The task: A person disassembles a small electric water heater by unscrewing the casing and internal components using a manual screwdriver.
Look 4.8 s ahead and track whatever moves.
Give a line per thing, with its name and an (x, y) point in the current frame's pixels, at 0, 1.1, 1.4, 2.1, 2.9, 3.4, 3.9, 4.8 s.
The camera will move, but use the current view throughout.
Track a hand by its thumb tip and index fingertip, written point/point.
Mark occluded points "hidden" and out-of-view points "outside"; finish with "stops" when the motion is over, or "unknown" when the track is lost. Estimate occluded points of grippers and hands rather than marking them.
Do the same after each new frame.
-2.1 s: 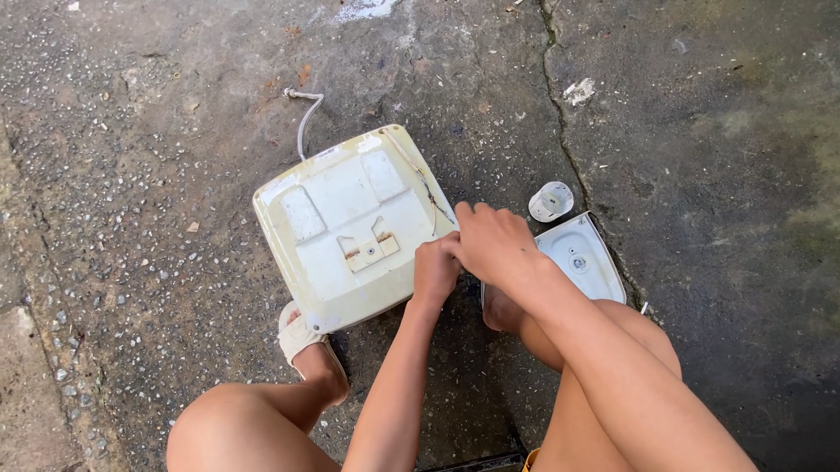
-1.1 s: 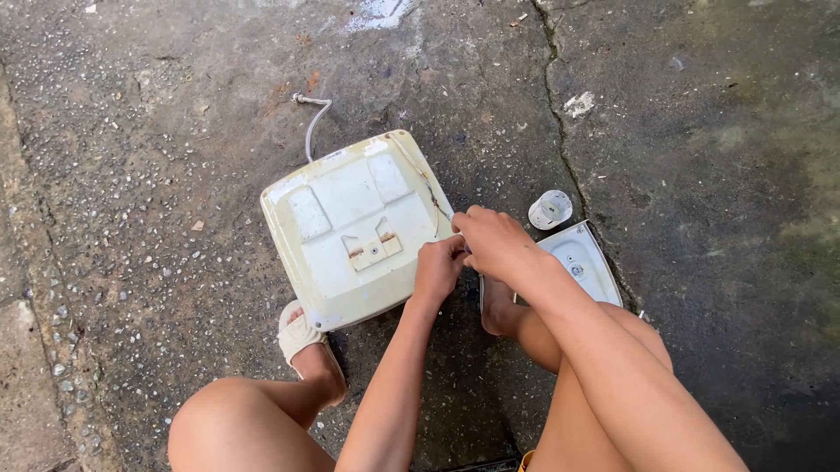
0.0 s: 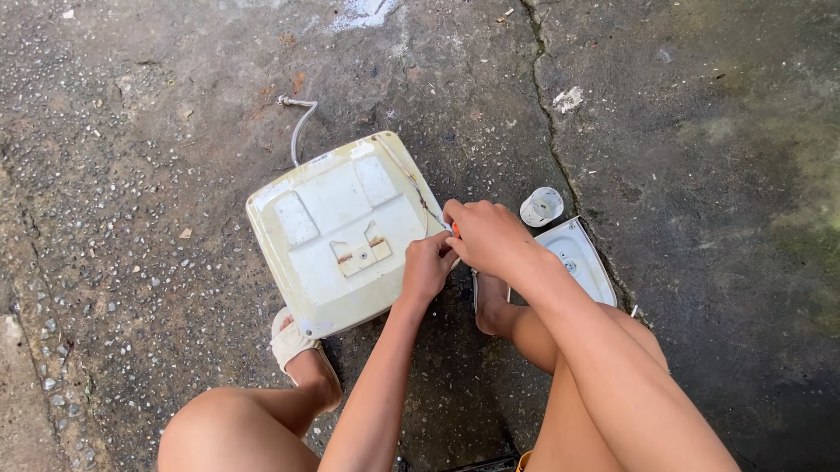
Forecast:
cream electric water heater: (349, 232) (359, 239) (360, 238) (335, 236) (250, 320) (283, 301) (376, 243) (354, 266)
orange and blue screwdriver: (454, 229) (502, 220) (487, 248) (443, 246) (328, 289) (349, 284) (366, 281) (314, 355)
left hand: (460, 248)/(453, 257) (327, 277)/(292, 272) (315, 261)/(283, 265) (268, 278)/(257, 278) (236, 385)/(271, 384) (306, 378)/(331, 369) (368, 332)/(384, 321) (370, 363)/(382, 360)
right hand: (456, 244)/(456, 228) (467, 181)/(473, 185) (456, 213)/(465, 217) (420, 252)/(428, 243) (306, 303)/(313, 280) (326, 294)/(325, 278) (352, 317)/(341, 264) (308, 373)/(292, 340)

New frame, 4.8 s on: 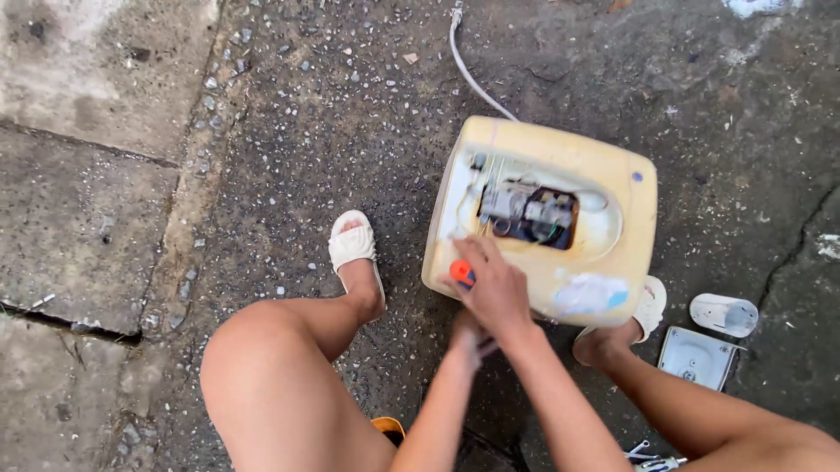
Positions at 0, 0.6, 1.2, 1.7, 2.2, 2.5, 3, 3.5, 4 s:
cream electric water heater: (542, 220) (542, 256) (548, 218) (550, 149) (527, 126) (505, 125) (493, 115) (526, 124) (536, 195)
orange and blue screwdriver: (463, 274) (634, 328) (650, 281) (665, 114) (633, 224) (538, 331) (542, 320) (566, 329) (689, 372)
small metal screw: hidden hidden hidden (547, 288) (547, 288) (547, 288) (564, 295) hidden hidden
left hand: (458, 296)/(462, 298) (465, 286)/(436, 253) (500, 228)/(446, 179) (488, 52)/(465, 51) (445, 7)/(445, 22) outside/(434, 21) outside/(421, 2) (435, 24)/(441, 31) (426, 134)/(429, 127)
right hand: (445, 282)/(455, 244) (594, 315)/(631, 298) (597, 266)/(660, 239) (618, 112)/(664, 109) (612, 209)/(613, 212) (527, 322)/(530, 326) (535, 319)/(542, 321) (563, 314)/(560, 323) (718, 348)/(711, 353)

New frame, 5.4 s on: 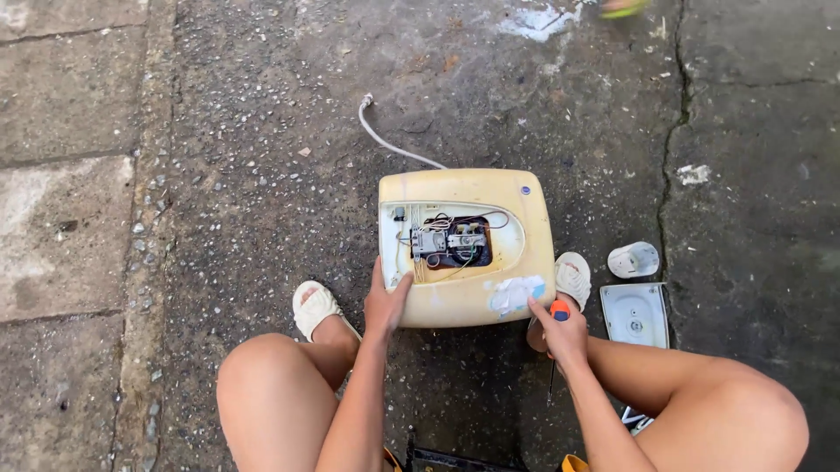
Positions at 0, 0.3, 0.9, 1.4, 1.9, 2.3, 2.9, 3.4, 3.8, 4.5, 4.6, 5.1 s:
cream electric water heater: (466, 248) (468, 245) (441, 244) stops
orange and blue screwdriver: (558, 321) (588, 274) (421, 199) (401, 203) (396, 201) (395, 205) (398, 204) (394, 210) (392, 216) stops
left hand: (413, 270)/(381, 257) (411, 282)/(386, 271) (411, 230)/(417, 215) (398, 224)/(405, 213) (389, 227)/(393, 235) (388, 233)/(399, 231) (389, 234)/(399, 216) (398, 230)/(405, 213) (404, 227)/(402, 218) (407, 215)/(392, 210) stops
right hand: (533, 298)/(551, 294) (562, 262)/(573, 238) (407, 180)/(406, 180) (385, 209)/(390, 193) (380, 207)/(391, 194) (371, 210)/(407, 204) (379, 201)/(423, 202) (393, 213)/(414, 200) (402, 209)/(409, 200) (392, 201)/(411, 198) (400, 201)/(412, 200) (394, 210)/(396, 207)

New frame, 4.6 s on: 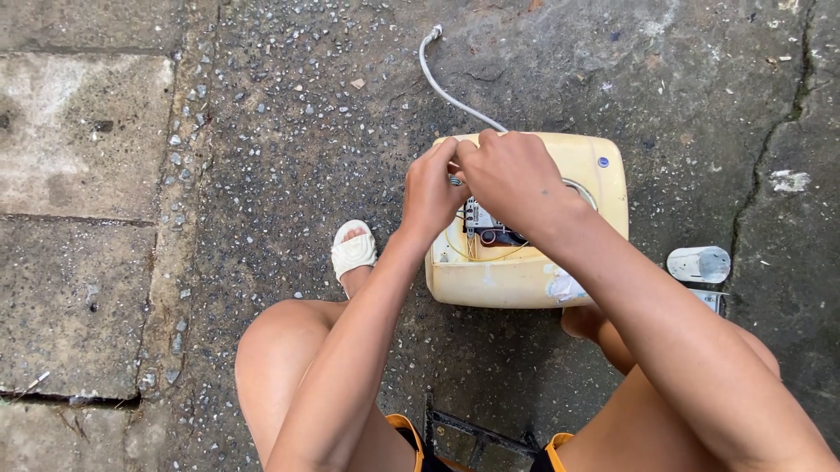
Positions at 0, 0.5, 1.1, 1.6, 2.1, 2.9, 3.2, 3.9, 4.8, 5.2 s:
orange and blue screwdriver: (458, 178) (456, 179) (457, 185) hidden hidden (456, 152) hidden hidden hidden hidden
left hand: (478, 178)/(458, 166) (480, 183)/(462, 166) (471, 194)/(473, 181) (464, 181)/(452, 176) (474, 171)/(462, 179) (468, 165)/(446, 162) (470, 177)/(460, 164) (476, 172)/(457, 164) (472, 187)/(469, 180) (482, 177)/(469, 165)
right hand: (473, 160)/(485, 161) (467, 170)/(470, 167) (482, 178)/(479, 167) (474, 166)/(482, 167) (460, 153)/(491, 152) (451, 164)/(484, 160) (465, 155)/(486, 156) (476, 153)/(491, 150) (480, 158)/(482, 163) (474, 155)/(495, 157)

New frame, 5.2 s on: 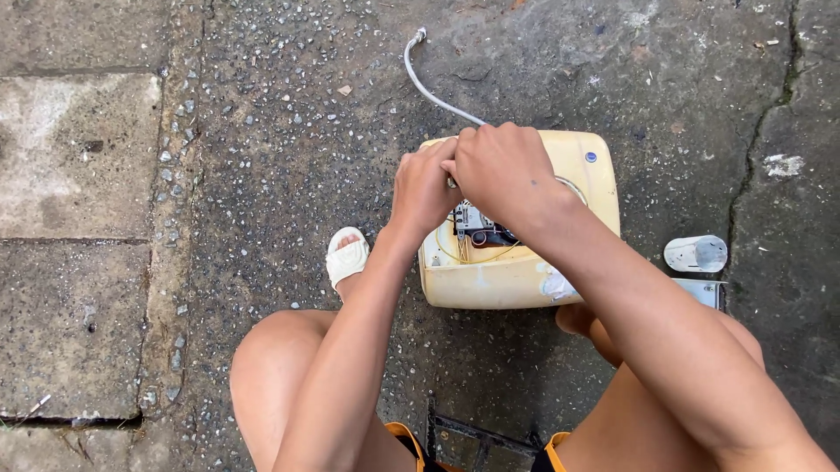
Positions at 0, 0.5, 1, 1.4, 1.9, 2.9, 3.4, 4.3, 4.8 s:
right hand: (460, 156)/(481, 157) (465, 186)/(477, 142) (471, 183)/(463, 156) (469, 162)/(468, 153) (462, 176)/(469, 153) (454, 184)/(479, 160) (460, 162)/(481, 156) (474, 174)/(474, 157) (477, 173)/(472, 156)

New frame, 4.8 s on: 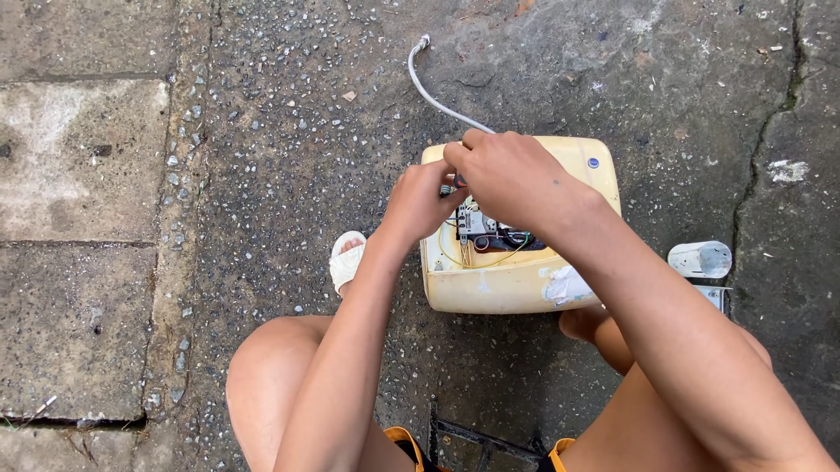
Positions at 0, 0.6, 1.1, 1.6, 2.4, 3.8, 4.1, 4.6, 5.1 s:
orange and blue screwdriver: (459, 180) (426, 133) (361, 101) (340, 97) (408, 98) (524, 84) (529, 84) (501, 79) (428, 139)
small dark screw: hidden hidden hidden hidden (554, 192) (645, 173) (648, 175) (838, 160) (713, 278)
left hand: (461, 194)/(459, 183) (447, 151)/(440, 140) (395, 114)/(394, 105) (374, 108)/(373, 99) (432, 102)/(436, 96) (537, 81)/(542, 78) (536, 77)/(544, 73) (520, 78)/(520, 77) (419, 122)/(429, 118)
right hand: (475, 179)/(470, 161) (514, 181)/(520, 168) (464, 213)/(462, 207) (459, 202)/(459, 205) (566, 190)/(557, 182) (652, 187)/(657, 169) (661, 182)/(659, 170) outside (719, 285)/(718, 279)

